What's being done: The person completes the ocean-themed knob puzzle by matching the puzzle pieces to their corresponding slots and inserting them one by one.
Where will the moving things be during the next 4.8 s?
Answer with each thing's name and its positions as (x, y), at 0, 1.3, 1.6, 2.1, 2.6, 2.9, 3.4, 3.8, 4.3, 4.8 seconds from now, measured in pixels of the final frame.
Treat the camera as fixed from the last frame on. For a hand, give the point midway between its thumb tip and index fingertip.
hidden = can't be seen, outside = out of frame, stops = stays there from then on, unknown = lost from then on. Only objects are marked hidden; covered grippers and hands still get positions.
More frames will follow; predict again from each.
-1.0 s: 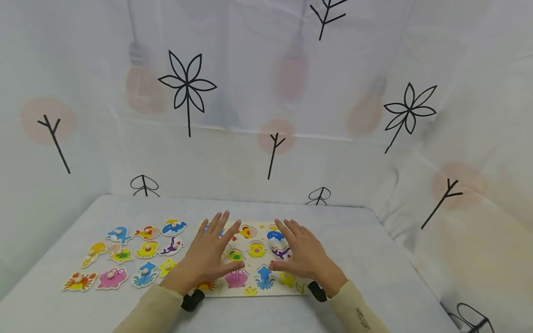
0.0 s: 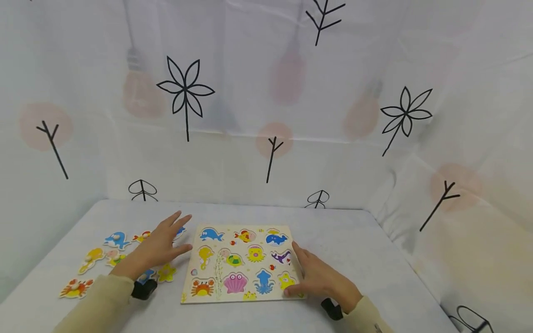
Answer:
blue whale puzzle piece: (177, 231) (174, 230) (175, 231) (176, 231) (191, 228) (211, 231) (243, 235) (262, 238) (276, 237) (278, 238)
left hand: (197, 233) (182, 232) (183, 234) (182, 234) (197, 228) (216, 230) (249, 236) (268, 239) (281, 237) (285, 238)

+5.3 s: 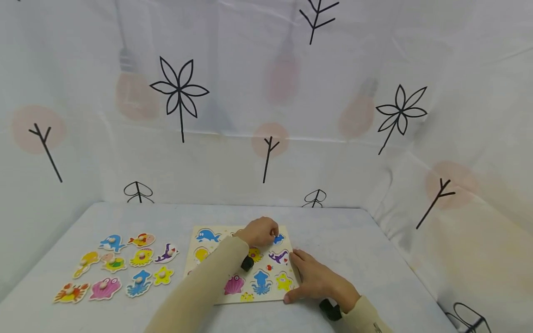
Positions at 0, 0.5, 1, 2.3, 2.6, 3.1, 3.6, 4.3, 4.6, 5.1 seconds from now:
red and yellow fish puzzle piece: (142, 240) (142, 240) (142, 240) (142, 240) (142, 240) (142, 240) (142, 238) (142, 238) (146, 238) (163, 235)
left hand: (283, 239) (283, 237) (267, 242) (187, 242) (175, 242) (161, 239) (151, 241) (150, 243) (153, 241) (170, 237)

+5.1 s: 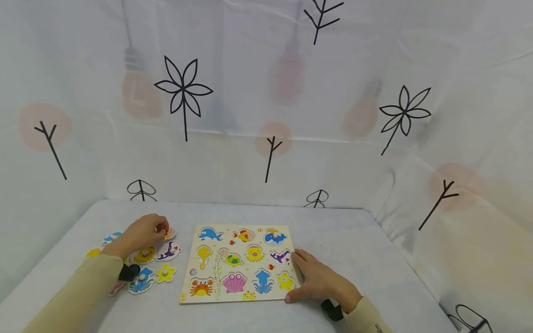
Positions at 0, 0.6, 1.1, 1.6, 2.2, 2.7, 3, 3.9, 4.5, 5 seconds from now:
red and yellow fish puzzle piece: (166, 233) (196, 231) (219, 233) (238, 235) (246, 235) stops
left hand: (173, 236) (204, 233) (226, 235) (244, 236) (252, 235) (254, 236) (255, 236) (255, 235) (249, 242) (229, 253)

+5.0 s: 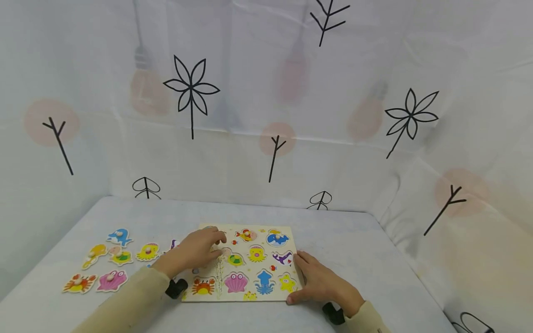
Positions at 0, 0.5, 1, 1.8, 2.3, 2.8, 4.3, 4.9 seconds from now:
light blue dolphin puzzle piece: (120, 237) (120, 237) (120, 236) (120, 236) (121, 237) (121, 237) (180, 237) (201, 235)
left hand: (231, 250) (197, 245) (161, 239) (132, 237) (130, 239) (130, 239) (188, 235) (207, 232)

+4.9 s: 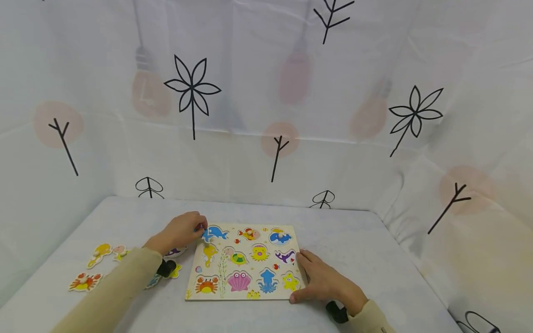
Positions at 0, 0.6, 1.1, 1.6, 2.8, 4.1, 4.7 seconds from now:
light blue dolphin puzzle piece: (204, 235) (216, 234) stops
left hand: (210, 232) (221, 232) (224, 232) (223, 232) (223, 231) (192, 245) (188, 251)

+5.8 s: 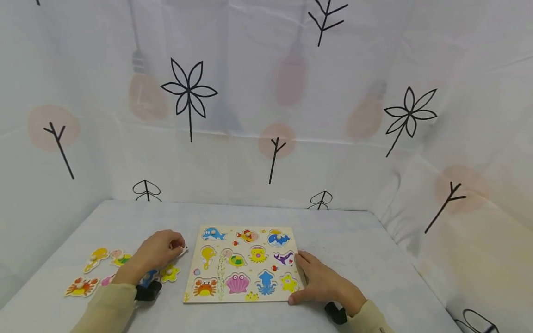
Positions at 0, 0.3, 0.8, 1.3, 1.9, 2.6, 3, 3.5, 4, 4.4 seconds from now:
purple whale puzzle piece: (178, 250) (187, 251) (207, 254) (230, 254) (254, 255) (276, 257) (283, 258) stops
left hand: (190, 252) (197, 251) (219, 255) (240, 258) (264, 259) (286, 259) (291, 261) stops

